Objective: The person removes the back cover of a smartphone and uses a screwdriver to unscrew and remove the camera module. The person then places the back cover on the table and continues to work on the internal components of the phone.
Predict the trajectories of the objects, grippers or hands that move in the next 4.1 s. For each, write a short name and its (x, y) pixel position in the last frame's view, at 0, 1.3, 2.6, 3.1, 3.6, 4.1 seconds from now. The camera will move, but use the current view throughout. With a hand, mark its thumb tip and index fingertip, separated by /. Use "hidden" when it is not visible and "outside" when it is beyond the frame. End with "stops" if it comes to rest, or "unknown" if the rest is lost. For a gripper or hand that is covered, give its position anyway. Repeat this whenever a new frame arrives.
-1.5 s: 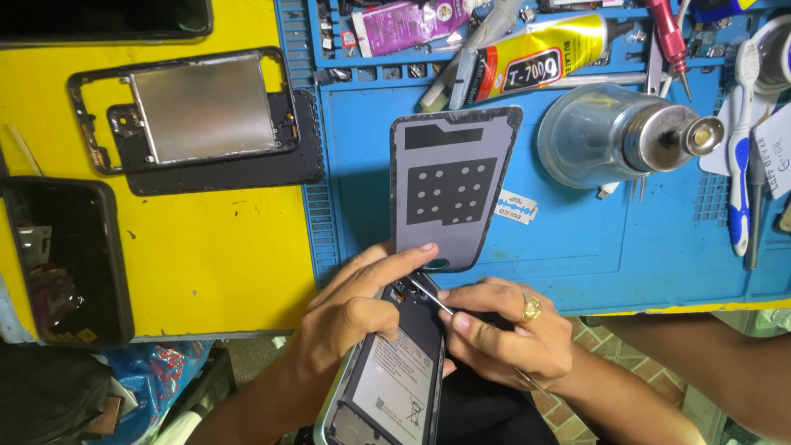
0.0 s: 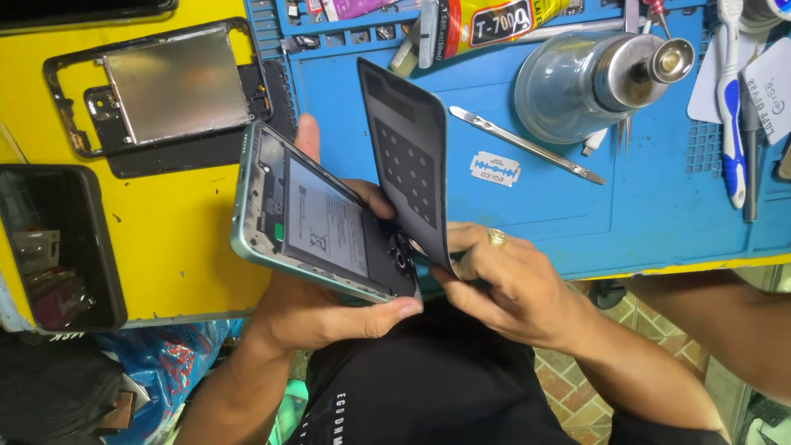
opened smartphone body: (328, 222) (332, 255) (349, 322) (350, 317) (291, 227) (301, 218)
gray phone back cover: (408, 161) (429, 180) (508, 192) (510, 188) (416, 192) (410, 175)
left hand: (408, 297)/(300, 121) (413, 318)/(320, 138) (420, 332)/(370, 216) (418, 331)/(364, 192) (366, 301)/(293, 143) (385, 262)/(325, 155)
right hand: (443, 274)/(477, 282) (451, 276)/(473, 274) (452, 243)/(488, 280) (456, 241)/(485, 276) (406, 309)/(423, 261) (428, 273)/(422, 256)

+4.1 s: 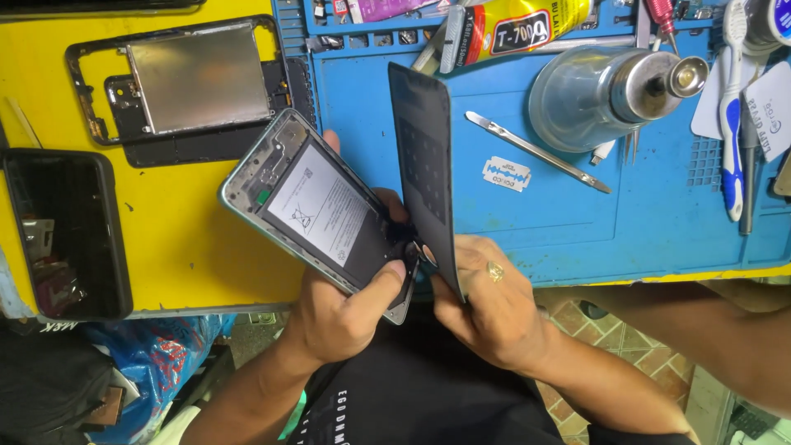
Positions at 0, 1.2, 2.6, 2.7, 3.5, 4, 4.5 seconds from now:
opened smartphone body: (319, 213) (308, 217) (142, 390) (160, 370) (429, 266) (435, 258) (435, 258)
gray phone back cover: (424, 176) (423, 145) (128, 311) (210, 268) stops
glass pump dispenser bottle: (606, 96) (606, 96) (606, 96) (606, 96) (606, 96) (590, 100) (629, 98)
yellow T-7000 glue tube: (517, 27) (517, 27) (517, 27) (517, 27) (517, 27) (517, 27) outside
left hand: (399, 259)/(344, 152) (378, 272)/(327, 138) (58, 417)/(167, 317) (79, 393)/(195, 307) (449, 242)/(450, 223) (467, 220)/(441, 195) outside
right hand: (438, 272)/(434, 255) (478, 255)/(466, 232) (280, 244)/(272, 198) (316, 242)/(307, 216) (577, 171)/(595, 154) (570, 136)/(662, 41) (606, 133)/(715, 40)

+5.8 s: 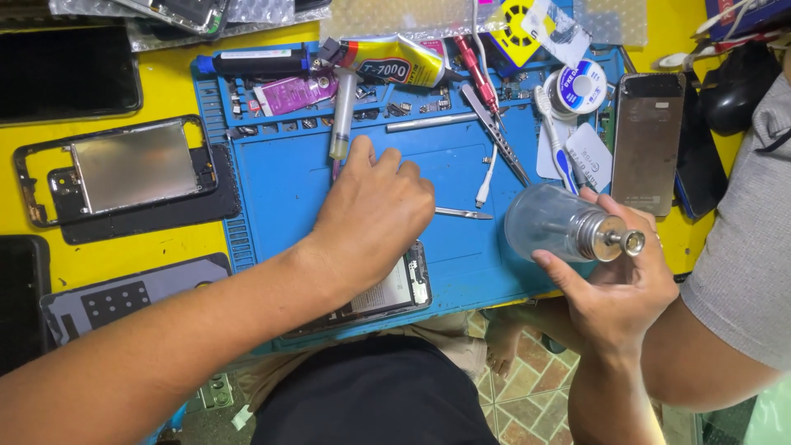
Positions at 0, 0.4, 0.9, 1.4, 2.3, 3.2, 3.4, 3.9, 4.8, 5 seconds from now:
gray phone back cover: (136, 297) (136, 297) (136, 297) (136, 297) (136, 297) (91, 339) (88, 328) (302, 162) (330, 133) (322, 139)
flat metal pry tool: (450, 211) (450, 211) (468, 218) (457, 185) (416, 126) hidden hidden hidden hidden hidden
glass pump dispenser bottle: (562, 230) (560, 229) (561, 238) (583, 237) (452, 158) (441, 162) stops
yellow T-7000 glue tube: (389, 62) (389, 62) (389, 62) (389, 62) (389, 62) (396, 16) (399, 35) (405, 79) stops
syringe with pink tip: (342, 117) (342, 117) (342, 117) (342, 117) (342, 117) (331, 84) (349, 67) hidden hidden hidden
red precision screwdriver: (477, 74) (477, 74) (477, 74) (477, 74) (477, 74) hidden hidden hidden (484, 75) (493, 61)
left hand: (384, 201)/(399, 214) (407, 226)/(403, 194) (416, 204)/(409, 235) (401, 184)/(404, 200) (181, 342)/(179, 267) (152, 365)/(134, 273) (148, 361)/(125, 257) (313, 201)/(302, 133) (331, 182)/(328, 138) (330, 172)/(319, 143)
right hand: (533, 252)/(600, 200) (529, 255)/(598, 202) (529, 263)/(600, 211) (549, 260)/(622, 210) (440, 187)/(475, 117) (350, 83)/(355, 76) (360, 58)/(386, 66) (396, 65)/(409, 88) (490, 104)/(492, 79) (514, 99)/(508, 70)

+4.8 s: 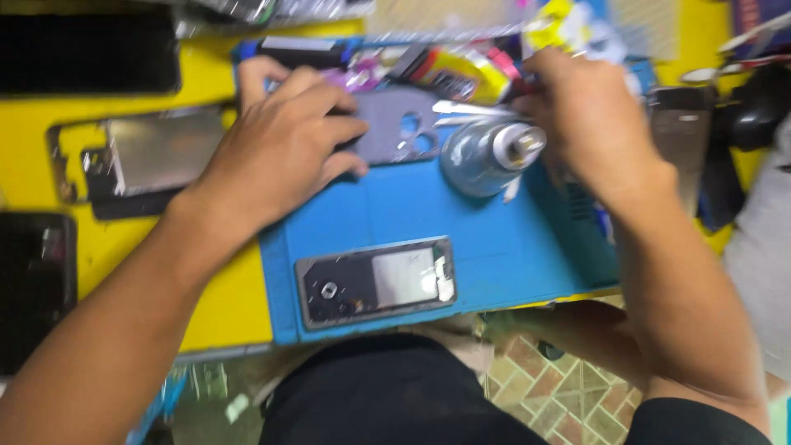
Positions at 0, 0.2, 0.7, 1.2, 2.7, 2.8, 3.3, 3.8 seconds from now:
gray phone back cover: (371, 127) (364, 132) (342, 135) stops
red precision screwdriver: (519, 79) (529, 66) (615, 232) (418, 283) (358, 268) (362, 264) (358, 292) (380, 266)
left hand: (365, 176)/(365, 132) (365, 167)/(357, 137) (311, 340)/(315, 260) (345, 329)/(342, 257) (341, 256)/(320, 254) (320, 242)/(309, 252) (314, 182)/(323, 205) (270, 75)/(265, 78)
right hand: (523, 108)/(526, 84) (546, 105)/(543, 76) (615, 225)/(613, 212) (429, 294)/(443, 267) (383, 279)/(370, 274) (387, 279)/(368, 251) (356, 322)/(356, 314) (390, 285)/(383, 251)

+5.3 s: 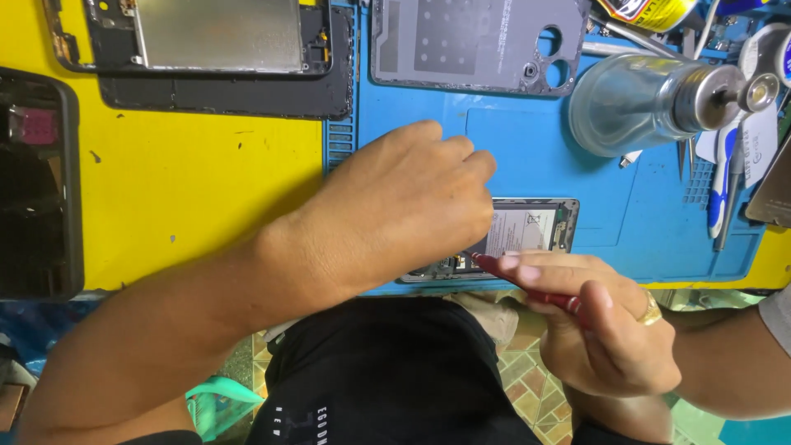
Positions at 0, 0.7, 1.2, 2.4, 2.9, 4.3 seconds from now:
red precision screwdriver: (531, 282) (553, 278) (494, 277) (520, 277) (519, 274) (525, 317)
left hand: (452, 211)/(446, 229) (425, 207)/(409, 224) unknown
right hand: (548, 292)/(599, 288) (569, 286)/(636, 277) (479, 309)/(518, 301) (530, 329)/(539, 306) (519, 306)/(546, 296) (576, 307)/(515, 317)

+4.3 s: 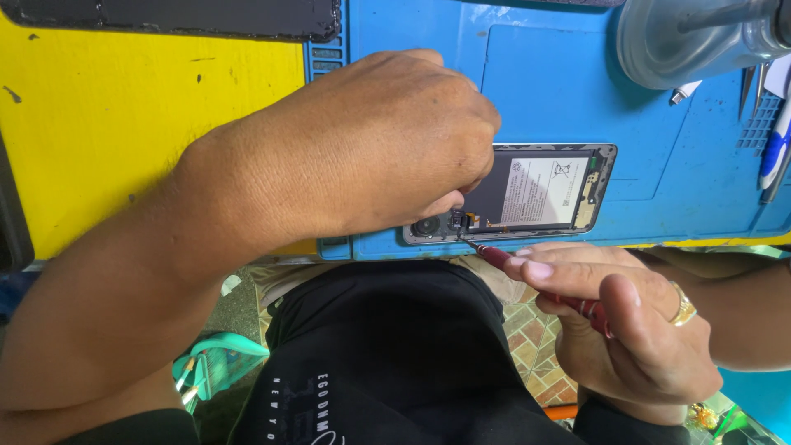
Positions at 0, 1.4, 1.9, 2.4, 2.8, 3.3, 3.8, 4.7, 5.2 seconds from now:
red precision screwdriver: (550, 284) (513, 297) (536, 287) (546, 303) (532, 304) (561, 296) (527, 288) (489, 289) (464, 291)
left hand: (452, 197)/(425, 183) outside (454, 218)/(455, 216) (444, 220)/(433, 225) (439, 219)/(427, 223) (452, 235)/(431, 229) (426, 162)/(427, 172) outside unknown
right hand: (614, 274)/(538, 284) (491, 351)/(527, 334) (505, 329)/(545, 318) (500, 361)/(543, 333) (533, 356)/(541, 342) (613, 302)/(533, 290) (542, 281)/(586, 297) (468, 336)/(482, 343) (490, 327)/(499, 322)

